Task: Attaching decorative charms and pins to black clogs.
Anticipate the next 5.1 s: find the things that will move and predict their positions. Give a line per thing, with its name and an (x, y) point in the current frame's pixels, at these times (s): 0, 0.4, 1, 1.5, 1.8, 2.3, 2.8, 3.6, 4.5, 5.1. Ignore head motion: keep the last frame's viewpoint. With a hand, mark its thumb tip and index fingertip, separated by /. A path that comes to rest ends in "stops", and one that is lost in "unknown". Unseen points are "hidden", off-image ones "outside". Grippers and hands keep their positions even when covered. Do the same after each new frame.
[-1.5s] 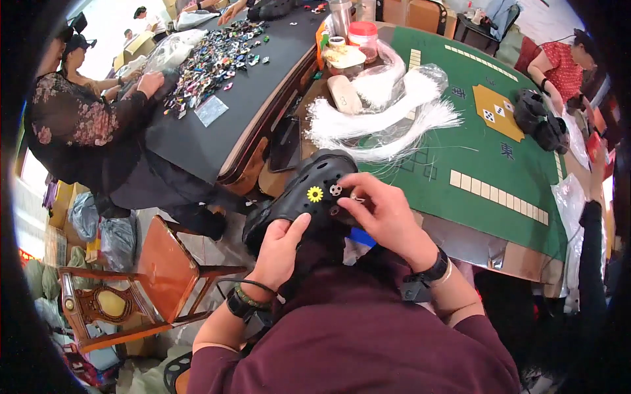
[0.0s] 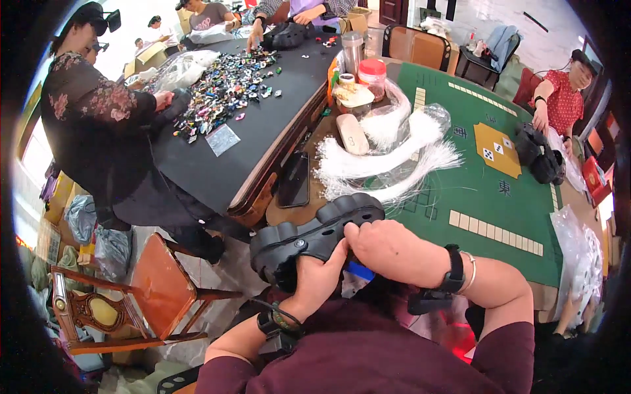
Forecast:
black clog with soccer-ball charm: (314, 236) (313, 235) (314, 232) (310, 224) (314, 225) (312, 226) (310, 223) (317, 216) (329, 224) (316, 231)
yellow flower charm: hidden hidden hidden hidden hidden (340, 239) (337, 235) (326, 239) hidden hidden
left hand: (347, 244)/(348, 234) (344, 241)/(343, 235) (338, 241)/(338, 232) (315, 234)/(315, 222) (323, 230)/(325, 221) (335, 224)/(334, 216) (323, 222)/(330, 223) (320, 209)/(328, 205) (313, 218)/(331, 215) (318, 223)/(329, 217)
right hand: (360, 248)/(362, 241) (361, 247)/(359, 241) (362, 250)/(361, 241) (337, 253)/(344, 246) (341, 255)/(348, 249) (358, 251)/(357, 242) (352, 245)/(349, 239) (334, 252)/(341, 242) (311, 127)/(316, 135) (337, 222)/(339, 215)

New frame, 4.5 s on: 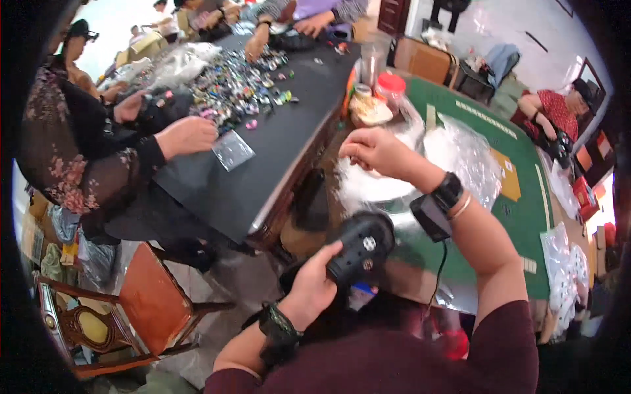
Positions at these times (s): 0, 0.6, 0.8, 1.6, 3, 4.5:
black clog with soccer-ball charm: (353, 252) (341, 260) (342, 263) (331, 274) (336, 268) (341, 246)
white star charm: hidden (361, 253) (363, 259) hidden (370, 274) (353, 237)
left hand: (338, 246)/(355, 243) (345, 254)/(353, 246) (351, 259)/(356, 251) (367, 277)/(361, 256) (368, 277)/(367, 264) (351, 243)/(350, 232)
right hand: (344, 151)/(346, 158) (369, 256)/(371, 248) (371, 262)/(376, 257) (377, 268)/(370, 238) (377, 272)/(372, 235) (368, 226)/(353, 210)

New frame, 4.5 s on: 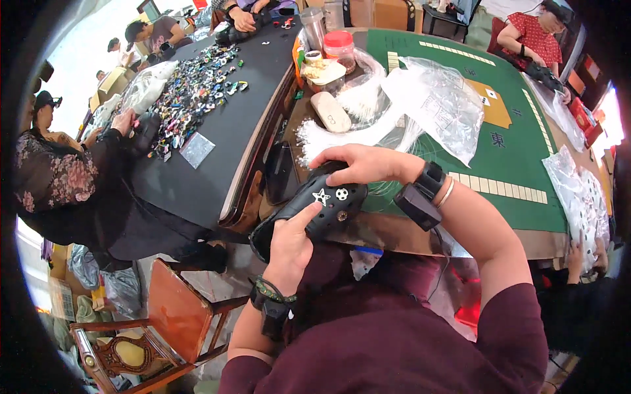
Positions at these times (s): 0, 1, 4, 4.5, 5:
black clog with soccer-ball charm: (311, 209) (299, 217) (288, 350) (281, 346) (282, 342)
white star charm: (320, 197) (286, 205) (281, 356) (273, 350) (275, 348)
left hand: (318, 203)/(318, 193) (253, 217)/(285, 201) (279, 362)/(290, 354) (274, 357)/(286, 351) (277, 356)/(290, 350)
right hand: (330, 182)/(315, 170) (426, 138)/(427, 87) unknown

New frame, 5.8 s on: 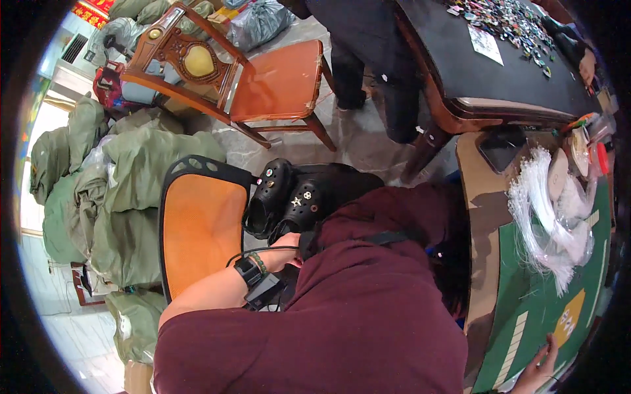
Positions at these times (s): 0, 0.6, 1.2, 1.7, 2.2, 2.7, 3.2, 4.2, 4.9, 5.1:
black clog with soccer-ball charm: (301, 208) (310, 210) (319, 216) (325, 198) (325, 198) (325, 198) (325, 198) (325, 198) (325, 198) hidden
white star charm: (297, 202) (305, 205) (313, 208) (315, 203) (315, 203) (315, 203) (315, 203) (315, 203) (315, 203) hidden
left hand: (313, 240)/(316, 249) (314, 237)/(314, 247) (311, 246)/(314, 251) (313, 225)/(309, 219) (501, 214)/(524, 221) (545, 258)/(554, 268) (470, 45)/(475, 39) (299, 166)/(297, 168) (532, 48)/(540, 33) (528, 46)/(526, 32)
right hand: (549, 348)/(555, 335) (509, 328)/(514, 314) (497, 318)/(499, 310) (497, 316)/(499, 307) (487, 315)/(493, 307) (490, 313)/(496, 303) (488, 310)/(495, 299) (487, 310)/(495, 298) (490, 299)/(496, 290) (489, 298)/(496, 290)

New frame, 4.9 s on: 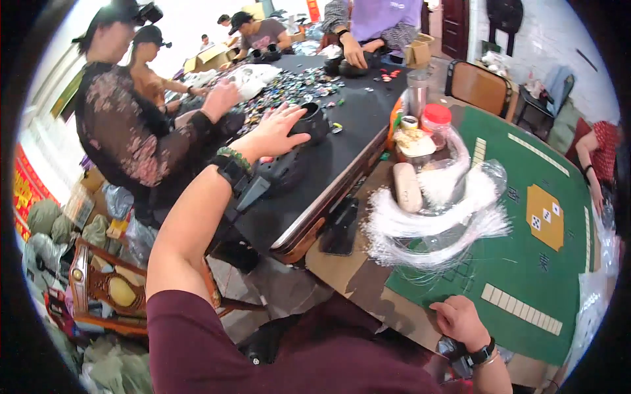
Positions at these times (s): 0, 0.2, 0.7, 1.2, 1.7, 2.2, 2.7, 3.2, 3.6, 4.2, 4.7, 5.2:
black clog with pink charms: (291, 148) (294, 148) (458, 231) (487, 266) (486, 276) (479, 271) (477, 283) stops
left hand: (303, 137)/(302, 114) (301, 137)/(296, 124) (432, 181)/(430, 196) (480, 253)/(485, 256) (478, 318)/(487, 290) (472, 317)/(482, 285) outside outside outside outside (410, 268)/(412, 260) (372, 266)/(379, 256)
right hand: (439, 316)/(435, 309) (437, 317)/(435, 309) (475, 301)/(489, 266) (513, 268)/(512, 256) (519, 265)/(513, 258) (509, 265)/(514, 254) (513, 271)/(518, 262) (517, 269)/(517, 267) (518, 269)/(516, 268) (517, 258)/(518, 263) (518, 262)/(519, 266) (520, 264)/(520, 266)

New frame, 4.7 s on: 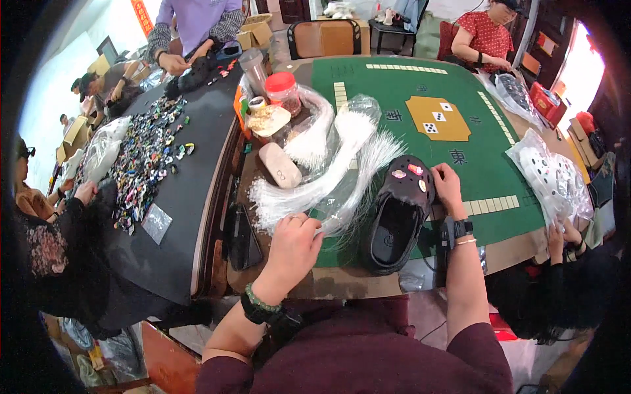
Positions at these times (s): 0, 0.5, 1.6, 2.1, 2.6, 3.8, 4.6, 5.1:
thin plastic tag string: hidden hidden hidden (269, 225) (259, 220) (320, 246) (414, 255) hidden
left hand: (323, 237)/(320, 229) (290, 255)/(289, 242) (286, 238)/(284, 235) (260, 232)/(260, 226) (248, 221)/(241, 204) (324, 254)/(328, 227) (315, 227)/(323, 211) (320, 252)/(324, 224)
right hand: (433, 169)/(436, 172) (436, 170)/(437, 171) (437, 174)/(438, 174) (437, 173)/(439, 174) (437, 173)/(439, 172) (334, 272)/(322, 254) unknown

